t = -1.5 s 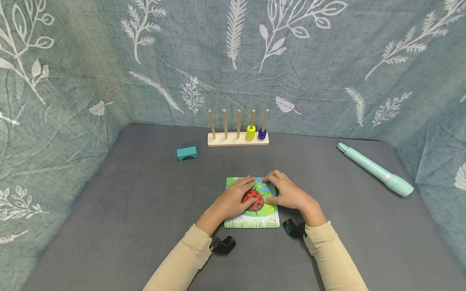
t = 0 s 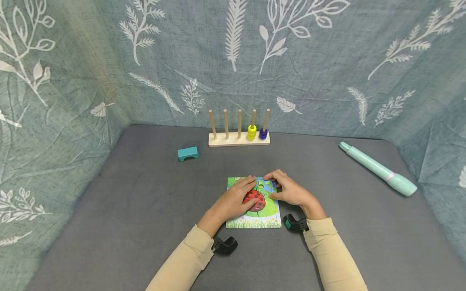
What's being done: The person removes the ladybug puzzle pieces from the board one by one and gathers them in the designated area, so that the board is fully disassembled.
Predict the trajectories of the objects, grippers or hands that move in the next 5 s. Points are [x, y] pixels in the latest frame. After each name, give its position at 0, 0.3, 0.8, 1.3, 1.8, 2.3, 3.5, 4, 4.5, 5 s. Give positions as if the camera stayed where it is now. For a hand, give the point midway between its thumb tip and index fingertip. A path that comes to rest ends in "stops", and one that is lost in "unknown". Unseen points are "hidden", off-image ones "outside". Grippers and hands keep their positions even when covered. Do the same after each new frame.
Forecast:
blue and green corner puzzle piece: [267, 186] [266, 186] [267, 187] [276, 182] [311, 183] [339, 186] [344, 187] [346, 181] stops
right hand: [256, 187] [255, 186] [256, 185] [265, 179] [298, 180] [324, 183] [334, 182] [328, 179] [300, 176] [267, 179]

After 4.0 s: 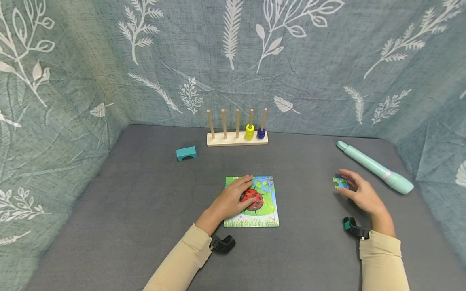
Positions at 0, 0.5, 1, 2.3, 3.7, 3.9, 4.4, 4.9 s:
blue, green and red edge puzzle piece: [253, 184] [253, 184] [253, 184] [253, 184] [256, 176] [260, 176] [287, 174] [309, 174]
left hand: [245, 189] [245, 188] [234, 186] unknown
right hand: [325, 177] [298, 175] [265, 178] [242, 185] [248, 177] [252, 177] [278, 174] [300, 173]

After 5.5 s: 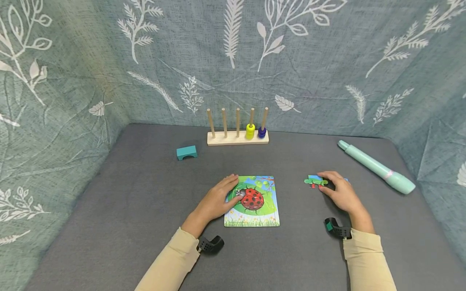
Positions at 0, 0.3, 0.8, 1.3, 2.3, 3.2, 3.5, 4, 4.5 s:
right hand: [306, 180] [307, 180] [307, 178] [292, 178] [241, 185] [230, 188] [230, 185] stops

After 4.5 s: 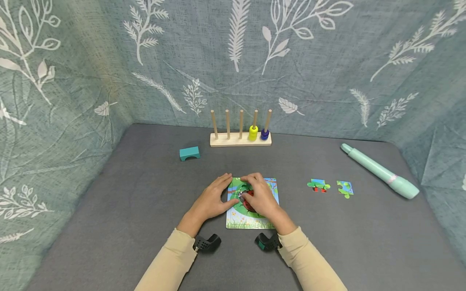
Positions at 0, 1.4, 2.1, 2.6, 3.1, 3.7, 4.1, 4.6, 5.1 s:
green corner puzzle piece with ladybug eyes: [236, 185] [285, 181] [295, 182] stops
right hand: [232, 185] [275, 180] [286, 181] [286, 181] [287, 180] [273, 186] [261, 197] stops

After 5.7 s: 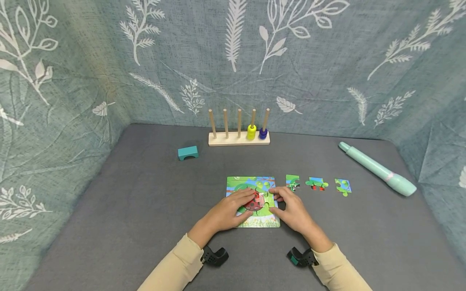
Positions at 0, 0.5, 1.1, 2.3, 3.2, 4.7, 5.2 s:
light green and red edge puzzle piece: [265, 198] [268, 198] [288, 198] [346, 207] stops
right hand: [258, 198] [262, 196] [281, 196] [337, 204] [338, 203] [272, 198] [246, 196]

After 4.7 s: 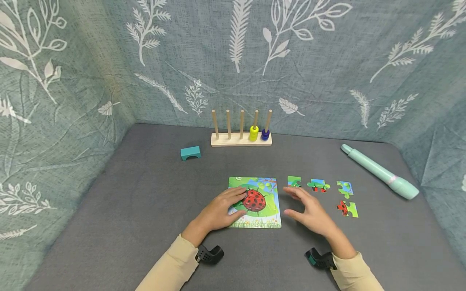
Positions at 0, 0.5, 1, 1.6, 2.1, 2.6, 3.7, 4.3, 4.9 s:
red black-spotted puzzle piece: [253, 200] [253, 200] [252, 199] [253, 198] [253, 198] [267, 197] [321, 203] stops
right hand: [273, 198] [247, 196] [246, 200] [246, 198] [247, 196] [258, 194] [312, 200] stops

